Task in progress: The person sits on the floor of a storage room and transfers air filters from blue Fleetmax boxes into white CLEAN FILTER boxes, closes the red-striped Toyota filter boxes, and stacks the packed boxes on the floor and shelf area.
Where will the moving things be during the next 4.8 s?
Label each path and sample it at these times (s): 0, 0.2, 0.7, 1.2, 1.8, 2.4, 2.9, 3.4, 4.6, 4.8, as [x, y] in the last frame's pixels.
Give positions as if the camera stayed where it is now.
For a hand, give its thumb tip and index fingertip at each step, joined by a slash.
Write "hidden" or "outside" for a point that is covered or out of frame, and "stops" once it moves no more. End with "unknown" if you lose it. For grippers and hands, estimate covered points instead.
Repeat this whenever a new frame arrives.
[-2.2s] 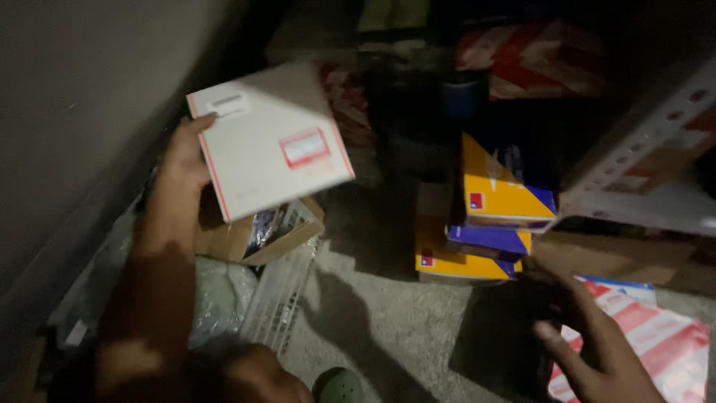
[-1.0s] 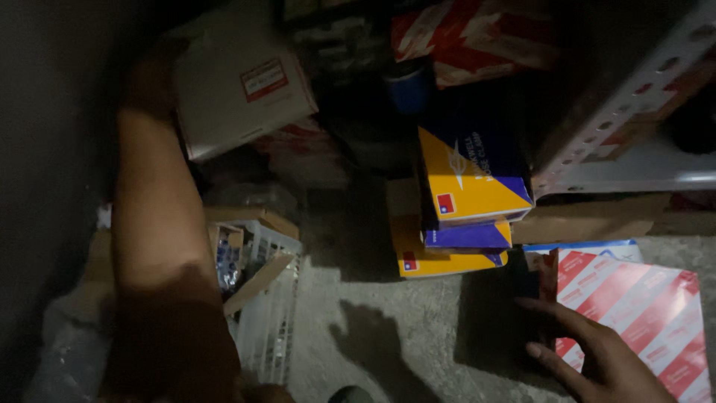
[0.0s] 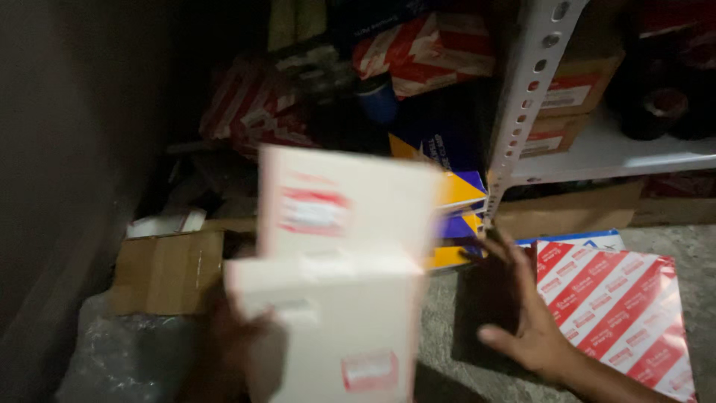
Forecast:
white Honda parts box: [324, 336] [384, 354] [402, 367] [432, 312] [436, 306] [440, 309] [445, 312] stops
white Honda parts box: [349, 207] [432, 266] [422, 338] [420, 276] [429, 278] [428, 284] [427, 293] stops
red-striped Toyota filter box: [613, 319] [613, 319] [613, 319] [595, 306] [686, 328] [532, 240] [333, 216] [337, 192] [330, 221] [289, 242]
red-striped Toyota filter box: hidden hidden hidden hidden hidden [415, 195] [309, 271] [213, 151] [344, 159] [309, 191]
left hand: [273, 299]/[262, 274] [341, 339]/[329, 281] [393, 381]/[387, 313] [401, 329]/[395, 305] [407, 330]/[379, 271] [400, 358]/[371, 264] [216, 226]/[262, 205] [259, 248]/[238, 196] [266, 225]/[287, 210] [302, 217]/[323, 202]
right hand: [485, 330]/[507, 234] [515, 321]/[510, 231] [435, 380]/[429, 303] [598, 280]/[637, 257] outside [581, 256]/[583, 229] [390, 183]/[375, 207] [401, 218]/[402, 158] [396, 224]/[422, 162] [365, 274]/[383, 211]

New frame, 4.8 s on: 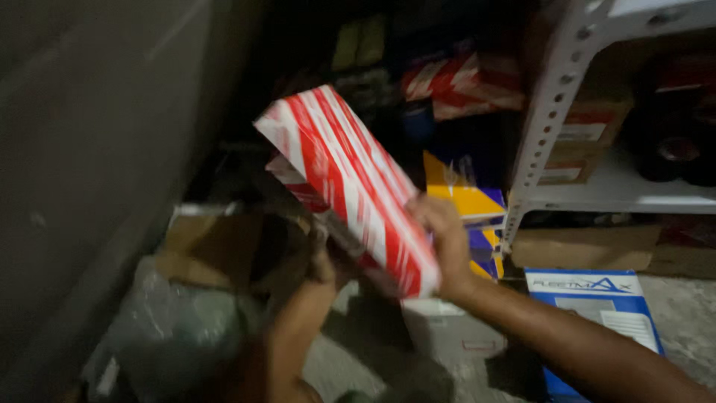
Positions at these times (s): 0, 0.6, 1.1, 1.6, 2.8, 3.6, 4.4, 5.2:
red-striped Toyota filter box: [330, 224] [395, 142] [342, 278] [289, 185] [321, 206] [309, 212] [329, 225] [383, 241]
red-striped Toyota filter box: [352, 185] [319, 210] [367, 182] [438, 130] [416, 99] [393, 153] [347, 158] [405, 182]
left hand: [338, 212]/[356, 205] [294, 237]/[312, 215] [282, 233]/[301, 202] [274, 218]/[269, 204] [302, 209]/[305, 194] [299, 212]/[298, 191] [319, 200]/[281, 202] [352, 222]/[330, 191]
right hand: [389, 265]/[413, 209] [392, 259]/[410, 214] [436, 176]/[462, 139] [505, 134]/[588, 73] [483, 125]/[502, 107] [459, 122]/[466, 101] [377, 205]/[339, 172] [412, 189]/[395, 173]

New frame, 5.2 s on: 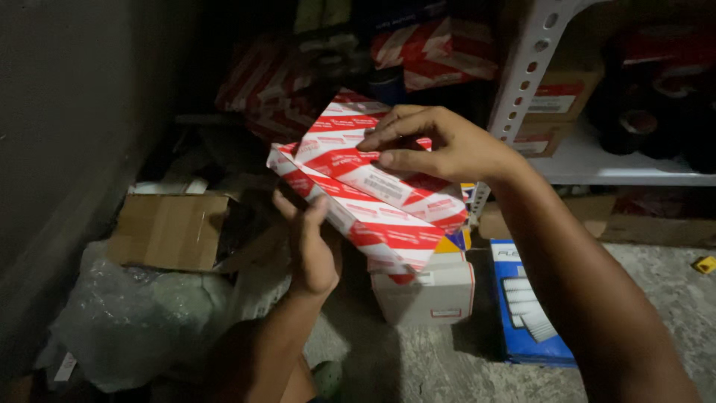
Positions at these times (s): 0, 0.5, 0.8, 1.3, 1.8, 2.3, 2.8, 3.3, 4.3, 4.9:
red-striped Toyota filter box: [352, 218] [379, 212] [374, 219] [359, 220] [280, 146] [366, 186] [409, 167] [419, 166] [423, 169] [423, 170]
red-striped Toyota filter box: [375, 157] [396, 158] [395, 161] [398, 157] [443, 170] [458, 198] [421, 204] [432, 206] [433, 211] [431, 212]
left hand: [320, 200]/[296, 167] [361, 205]/[305, 163] [366, 210]/[311, 162] [347, 209]/[307, 165] [271, 204]/[261, 145] [362, 230]/[351, 169] [378, 226]/[329, 148] [357, 203]/[319, 163] [369, 207]/[330, 167] [369, 208]/[330, 168]
right hand: [381, 164]/[363, 147] [411, 166]/[388, 144] [466, 237]/[426, 165] [473, 246]/[440, 173] [496, 182]/[502, 160] [449, 200]/[470, 178] [473, 185]/[511, 167] [493, 184]/[530, 168] [494, 192]/[532, 134] [491, 197]/[527, 148]

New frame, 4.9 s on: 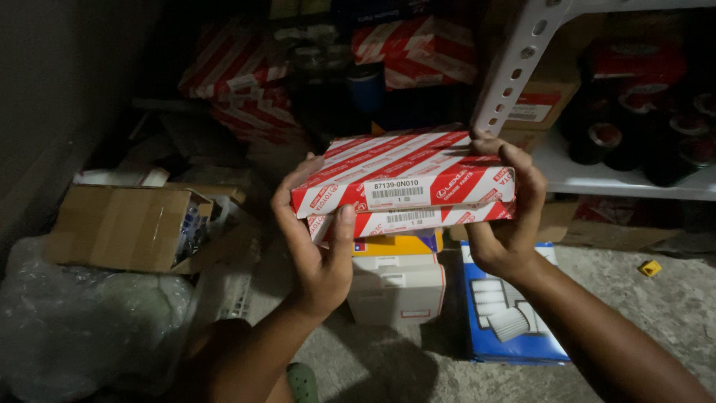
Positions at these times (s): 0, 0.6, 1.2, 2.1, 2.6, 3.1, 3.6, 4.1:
red-striped Toyota filter box: [403, 174] [368, 207] [300, 209] [393, 243] [414, 231] [391, 243] [382, 231] [354, 231]
red-striped Toyota filter box: [409, 217] [342, 291] hidden hidden hidden hidden [383, 244] [356, 242]
red-striped Toyota filter box: [235, 62] [235, 62] [235, 62] [197, 62] [317, 187] [393, 171] [385, 170] [358, 169]
left hand: [345, 210]/[305, 167] [270, 228]/[282, 234] [241, 266]/[223, 231] [145, 66]/[128, 64] [369, 277]/[384, 250] [321, 168]/[302, 131] [291, 178]/[330, 168] [281, 200]/[307, 184]
right hand: [468, 203]/[506, 156] [408, 301]/[414, 283] [349, 229]/[370, 181] [440, 260]/[450, 219] [419, 222]/[419, 187] [462, 192]/[457, 167] [490, 153]/[433, 152] [437, 184]/[426, 155]

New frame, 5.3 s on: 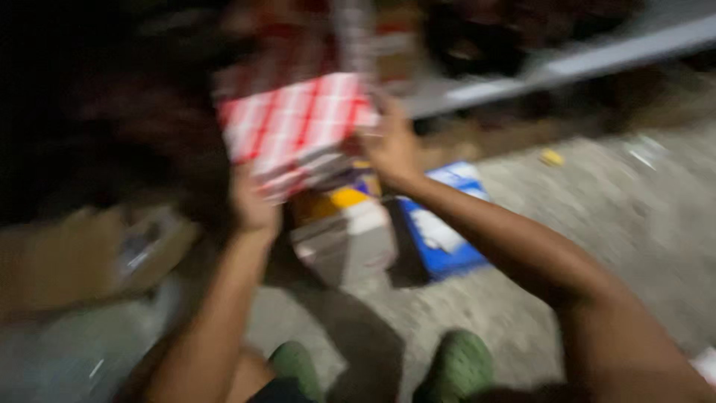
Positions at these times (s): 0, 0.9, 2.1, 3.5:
red-striped Toyota filter box: [308, 174] [373, 180] [320, 172] [320, 184]
red-striped Toyota filter box: hidden [376, 189] [318, 187] [313, 196]
red-striped Toyota filter box: [296, 123] [345, 118] [333, 119] [352, 124]
red-striped Toyota filter box: hidden [121, 84] [248, 82] [250, 104]
left hand: [242, 161]/[260, 145] [97, 83]/[117, 85] [274, 171]/[266, 106] [222, 176]/[174, 125]
right hand: [358, 134]/[380, 103] [420, 131]/[407, 137] [367, 119]/[365, 119] [381, 117]/[359, 125]

